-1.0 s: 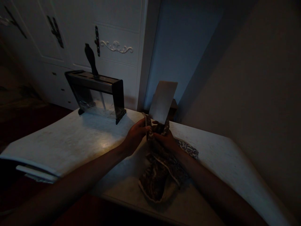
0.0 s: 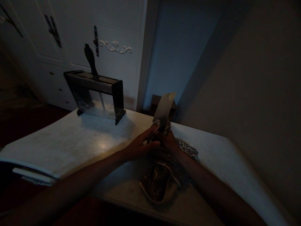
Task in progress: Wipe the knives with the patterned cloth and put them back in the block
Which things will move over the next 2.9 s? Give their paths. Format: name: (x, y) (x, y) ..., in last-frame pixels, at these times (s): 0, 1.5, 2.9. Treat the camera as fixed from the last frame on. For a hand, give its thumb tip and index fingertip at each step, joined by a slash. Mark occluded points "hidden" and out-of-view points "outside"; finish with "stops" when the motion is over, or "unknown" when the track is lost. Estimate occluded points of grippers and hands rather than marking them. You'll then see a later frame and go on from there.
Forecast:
black-handled cleaver: (162, 116) (167, 114) (153, 119)
brown patterned cloth: (164, 171) (163, 168) (161, 161)
left hand: (159, 144)/(160, 126) (159, 144)/(158, 135) (146, 132)/(143, 128)
right hand: (154, 132)/(155, 129) (159, 130)/(158, 128) (161, 123)/(155, 125)

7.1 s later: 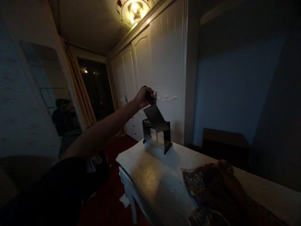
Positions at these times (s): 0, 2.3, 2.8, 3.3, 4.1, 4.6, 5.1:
black-handled cleaver: (153, 113) (158, 114) (162, 121) (163, 130) (161, 131) (161, 127) (161, 127)
brown patterned cloth: (209, 191) (212, 196) (213, 202) stops
left hand: (154, 92)/(150, 91) (164, 95)/(159, 95) (166, 108)/(162, 108) (166, 113)/(162, 114) (166, 115)/(163, 115) (156, 109)/(156, 113) (154, 118)/(151, 117)

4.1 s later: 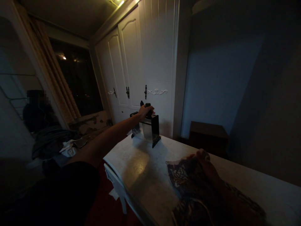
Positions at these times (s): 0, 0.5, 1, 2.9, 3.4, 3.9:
black-handled honing steel: hidden hidden (143, 113) (130, 93) (127, 97) (155, 125)
brown patterned cloth: (198, 190) (197, 190) (196, 189) (196, 190) (196, 192) (199, 197)
left hand: (154, 108)/(151, 108) (143, 101)/(143, 106) (142, 111)/(138, 110) (128, 83)/(125, 84) (130, 85)/(126, 87) (159, 110)/(153, 111)

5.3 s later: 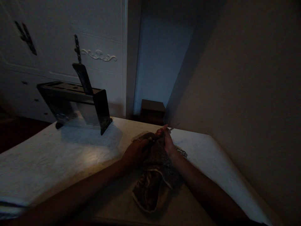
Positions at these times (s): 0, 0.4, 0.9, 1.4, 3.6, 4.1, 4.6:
black-handled honing steel: (157, 137) (157, 141) (152, 140) (149, 138) (137, 129) (106, 131) (24, 88)
brown patterned cloth: (156, 171) (155, 172) (157, 167) (158, 163) (158, 164) (159, 165) (158, 158)
left hand: (149, 149)/(153, 143) (151, 151)/(155, 146) (148, 147)/(146, 149) (142, 145)/(139, 147) (122, 120)/(126, 124) (79, 116)/(85, 124) outside
right hand: (164, 122)/(162, 132) (167, 120)/(166, 133) (168, 116)/(167, 129) (174, 112)/(172, 125) (164, 123)/(164, 129) (161, 123)/(161, 131) (159, 127)/(160, 131)

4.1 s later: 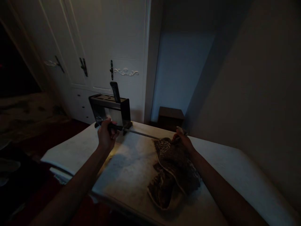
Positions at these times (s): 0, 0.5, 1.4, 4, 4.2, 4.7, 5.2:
black-handled honing steel: (128, 131) (88, 100) (80, 56) (95, 62) (96, 66) (95, 67) (99, 72)
brown patterned cloth: (172, 171) (172, 164) (168, 157) (170, 156) stops
left hand: (111, 118)/(114, 124) (53, 64)/(62, 80) (57, 2)/(63, 21) (87, 23)/(87, 35) (88, 27)/(88, 39) (87, 30)/(88, 42) (93, 40)/(93, 48)
right hand: (176, 129)/(176, 137) (174, 133)/(175, 137) stops

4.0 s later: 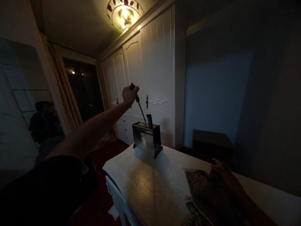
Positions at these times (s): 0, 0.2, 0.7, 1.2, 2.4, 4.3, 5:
black-handled honing steel: (139, 104) (139, 106) (139, 106) (140, 109) (144, 123) stops
brown patterned cloth: (210, 196) (210, 197) (210, 196) (210, 197) (210, 197) (219, 217) (202, 224)
left hand: (137, 87)/(137, 92) (138, 88)/(137, 93) (137, 89)/(137, 94) (139, 92)/(139, 96) (144, 115)/(145, 115) (158, 159)/(162, 160) (166, 176)/(172, 179)
right hand: (211, 165)/(213, 172) (211, 166)/(211, 170) (211, 165)/(213, 174) (211, 166)/(213, 173) (211, 166)/(211, 169) (210, 167)/(214, 172) outside/(197, 192)

